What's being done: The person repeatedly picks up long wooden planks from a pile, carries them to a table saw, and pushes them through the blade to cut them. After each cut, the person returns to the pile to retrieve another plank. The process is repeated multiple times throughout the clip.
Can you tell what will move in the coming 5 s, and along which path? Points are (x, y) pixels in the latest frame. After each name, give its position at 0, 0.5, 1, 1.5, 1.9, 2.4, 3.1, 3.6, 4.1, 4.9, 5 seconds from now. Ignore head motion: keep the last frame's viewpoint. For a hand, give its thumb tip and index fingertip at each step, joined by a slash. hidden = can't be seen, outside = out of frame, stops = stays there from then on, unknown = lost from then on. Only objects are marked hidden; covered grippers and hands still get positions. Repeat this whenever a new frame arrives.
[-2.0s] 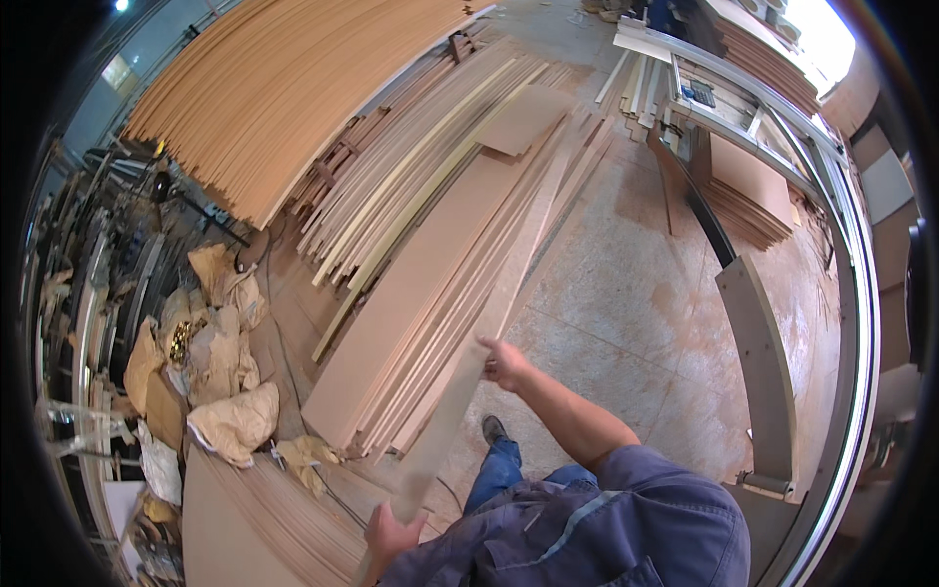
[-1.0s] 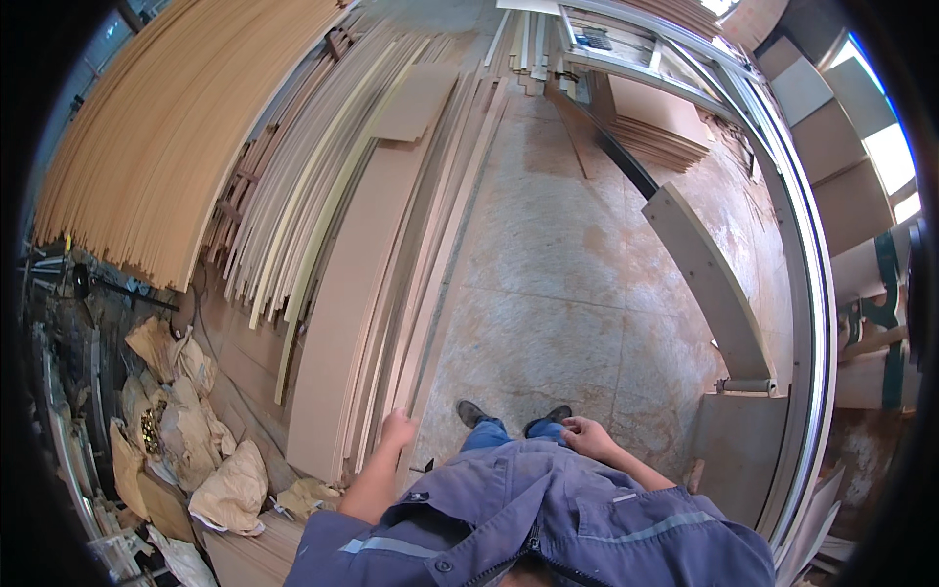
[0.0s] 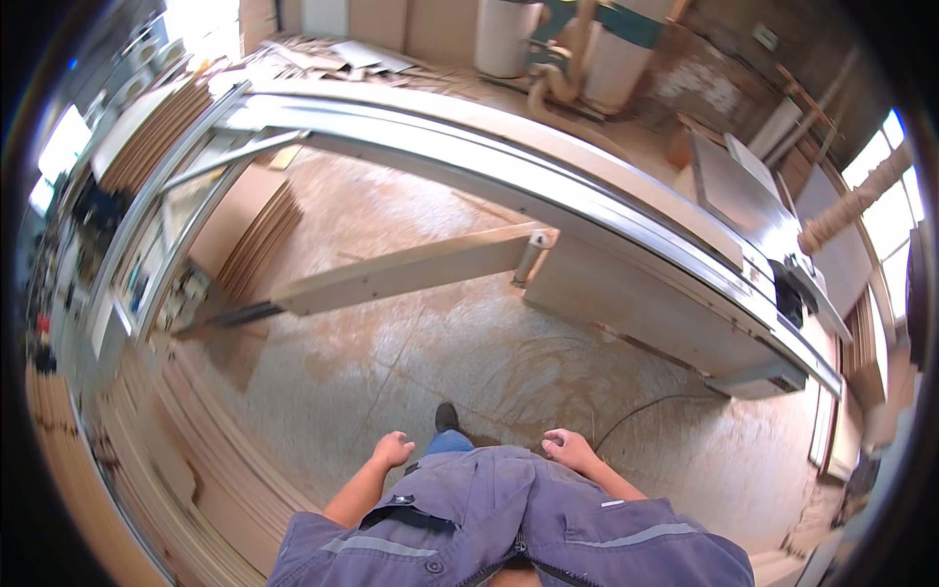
long fibreboard plank: (540, 138) (540, 138) (542, 154) (516, 180) (540, 220) (595, 261) (575, 262) (569, 264) (650, 264) (695, 291) (695, 291)
aluminium sliding saw table: (528, 172) (528, 172) (528, 172) (528, 172) (528, 172) (614, 219) (591, 232) (560, 269) (663, 242) (685, 310) (685, 310)
left hand: (413, 444)/(404, 435) (490, 282)/(476, 256) (516, 176)/(521, 137) (508, 155)/(495, 140) (497, 176)/(490, 157) (541, 246)/(568, 227) (596, 263)/(615, 255) (673, 295)/(690, 288) (706, 295)/(724, 285) (838, 392)/(843, 387) (842, 395)/(847, 391)
right hand: (544, 443)/(547, 435) (578, 355)/(581, 353) (619, 241)/(629, 222) (611, 234)/(625, 211) (608, 250)/(624, 229) (679, 292)/(678, 313) (697, 304)/(688, 323) (747, 344)/(736, 358) (840, 375)/(829, 350) (865, 391)/(855, 379) (867, 395)/(858, 385)

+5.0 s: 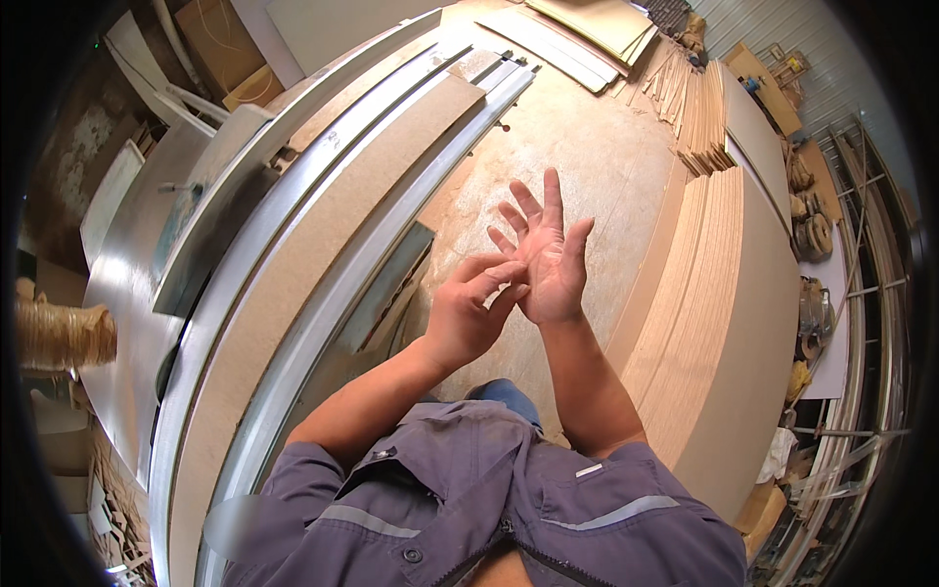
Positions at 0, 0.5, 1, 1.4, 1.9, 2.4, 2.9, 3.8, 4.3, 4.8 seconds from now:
long fibreboard plank: (276, 282) (276, 282) (276, 282) (364, 192) (414, 137) (422, 124) (435, 88) (385, 57) stops
aluminium sliding saw table: (304, 305) (304, 305) (341, 292) (361, 289) (400, 223) (401, 218) (440, 149) (418, 33) stops
left hand: (521, 292)/(524, 268) (529, 206)/(523, 199) (452, 186)/(432, 163) (486, 142)/(472, 123) (523, 94)/(511, 87) (421, 147)/(412, 174) (433, 115)/(423, 136) (399, 63)/(376, 63) (383, 66)/(359, 66) (372, 74)/(350, 78)
right hand: (601, 222)/(545, 173) (599, 150)/(578, 141) (544, 110)/(531, 100) (510, 81)/(494, 68) (508, 82)/(476, 65) (524, 77)/(488, 60) (542, 36)/(512, 24) (517, 9)/outside (509, 7)/outside (495, 19)/(480, 13)

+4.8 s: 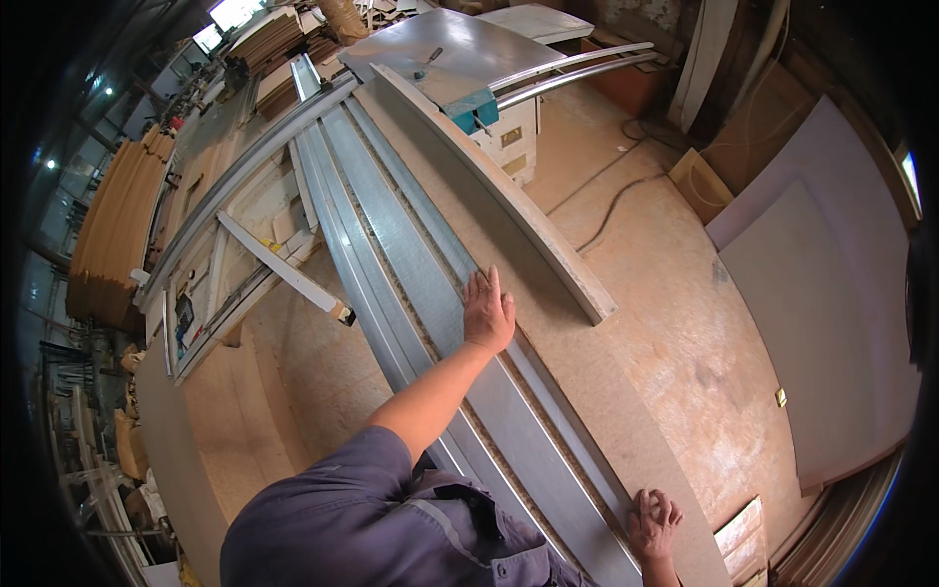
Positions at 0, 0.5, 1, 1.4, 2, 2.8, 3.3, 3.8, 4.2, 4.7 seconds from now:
long fibreboard plank: (540, 311) (521, 296) (497, 282) (479, 274) (459, 269) (427, 233) (434, 263) (431, 238) (409, 216) (388, 197)
aluminium sliding saw table: (443, 320) (429, 312) (424, 319) (408, 313) (386, 313) (348, 271) (395, 321) (372, 293) (348, 268) (358, 238)
left hand: (507, 298)/(489, 267) (487, 282)/(472, 251) (453, 251)/(435, 224) (466, 275)/(432, 260) (454, 279)/(428, 263) (457, 285)/(428, 263) (433, 270)/(409, 245) (425, 242)/(406, 227) (414, 233)/(392, 220) (376, 278)/(363, 257)
right hand: (635, 514)/(643, 492) (618, 485)/(621, 482) (590, 459)/(585, 439) (547, 411)/(538, 386) (522, 403)/(519, 382) (498, 369)/(491, 347) (517, 414)/(522, 421) (574, 460)/(572, 467) (566, 432)/(561, 451) (509, 362)/(509, 381)

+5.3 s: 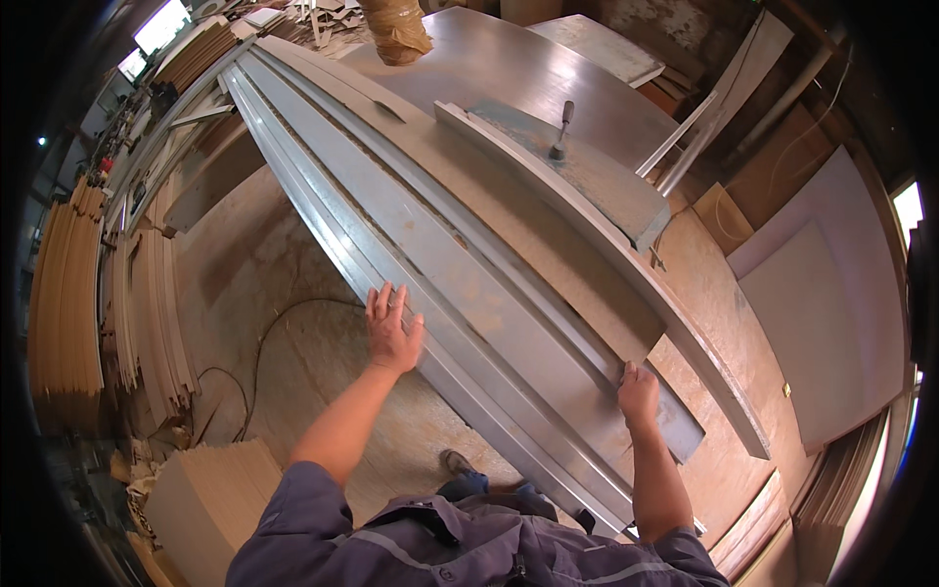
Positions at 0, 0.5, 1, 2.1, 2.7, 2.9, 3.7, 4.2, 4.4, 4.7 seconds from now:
long fibreboard plank: (462, 183) (426, 149) (398, 126) (390, 123) (372, 114) (368, 113) (329, 116) (300, 95) stops
aluminium sliding saw table: (411, 242) (377, 201) (350, 179) (342, 162) (323, 145) (319, 142) (305, 130) (295, 110) (285, 102) (285, 102)
left hand: (419, 320)/(403, 287) (373, 267)/(361, 238) (340, 231)/(331, 204) (303, 183)/(302, 162) (288, 162)/(290, 145) unknown
right hand: (629, 363)/(623, 382) (585, 312)/(583, 333) (534, 267)/(536, 290) (460, 196)/(459, 219) (423, 165)/(423, 186) (419, 163)/(419, 182) (368, 171)/(370, 191) (364, 88)/(373, 91) (377, 75)/(388, 74) (393, 78)/(399, 78)

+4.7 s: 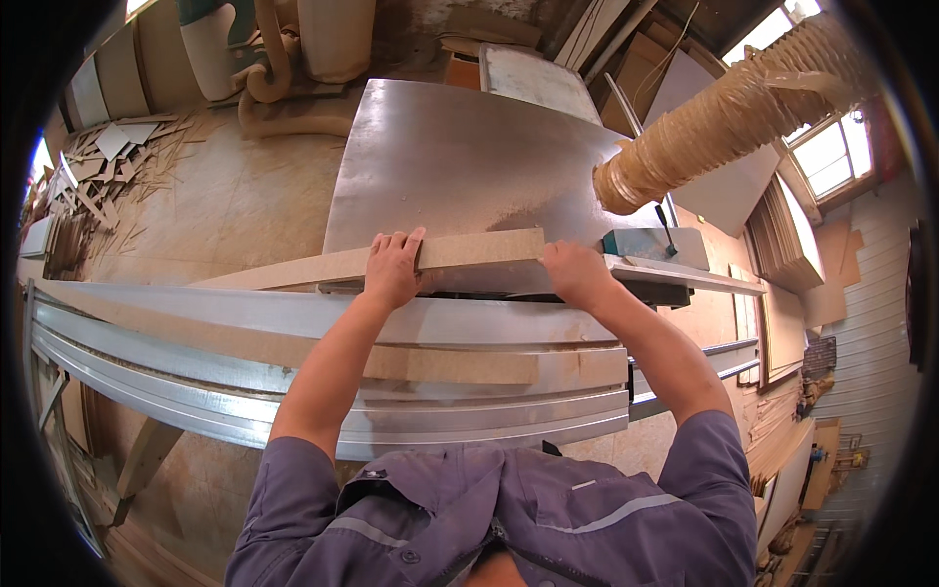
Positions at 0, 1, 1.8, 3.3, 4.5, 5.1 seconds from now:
narrow fibreboard strip: (359, 263) (305, 192) (301, 250) outside outside outside
left hand: (431, 273)/(421, 230) (384, 185)/(373, 156) (288, 242)/(293, 250) unknown
right hand: (548, 264)/(556, 260) (525, 134)/(471, 68) (670, 326)/(658, 299) outside outside outside

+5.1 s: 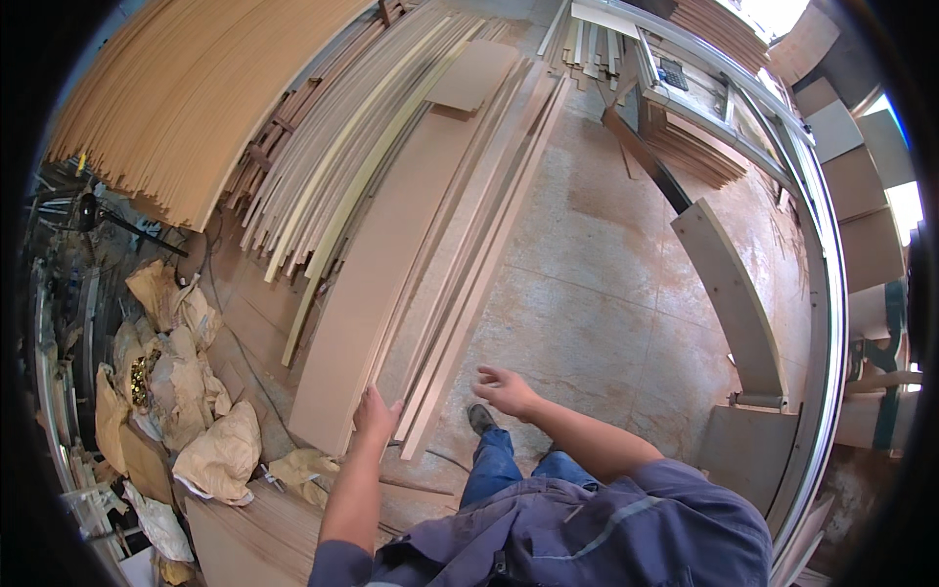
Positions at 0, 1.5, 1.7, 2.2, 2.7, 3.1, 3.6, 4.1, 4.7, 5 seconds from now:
long fibreboard plank: (840, 422) (840, 422) (840, 422) (840, 422) (830, 404) (818, 453) (800, 503) (786, 525) (756, 586) outside
aluminium sliding saw table: (826, 286) (826, 286) (826, 286) (827, 417) (806, 399) (791, 443) (777, 486) (766, 502) (748, 556) (737, 578)
left hand: (399, 404)/(372, 390) (659, 357)/(654, 342) (734, 364)/(733, 354) (811, 409)/(817, 398) (815, 401)/(824, 386) (800, 410)/(811, 400) (792, 426)/(806, 429) (785, 432)/(802, 439) (769, 514)/(782, 516) (751, 550)/(764, 550)
right hand: (473, 389)/(480, 371) (702, 469)/(689, 476) (707, 490)/(696, 495) (743, 499)/(736, 503) (790, 485)/(800, 486) (780, 486)/(791, 488) (784, 499)/(787, 505) (780, 514)/(783, 520) (749, 578)/(751, 583) outside

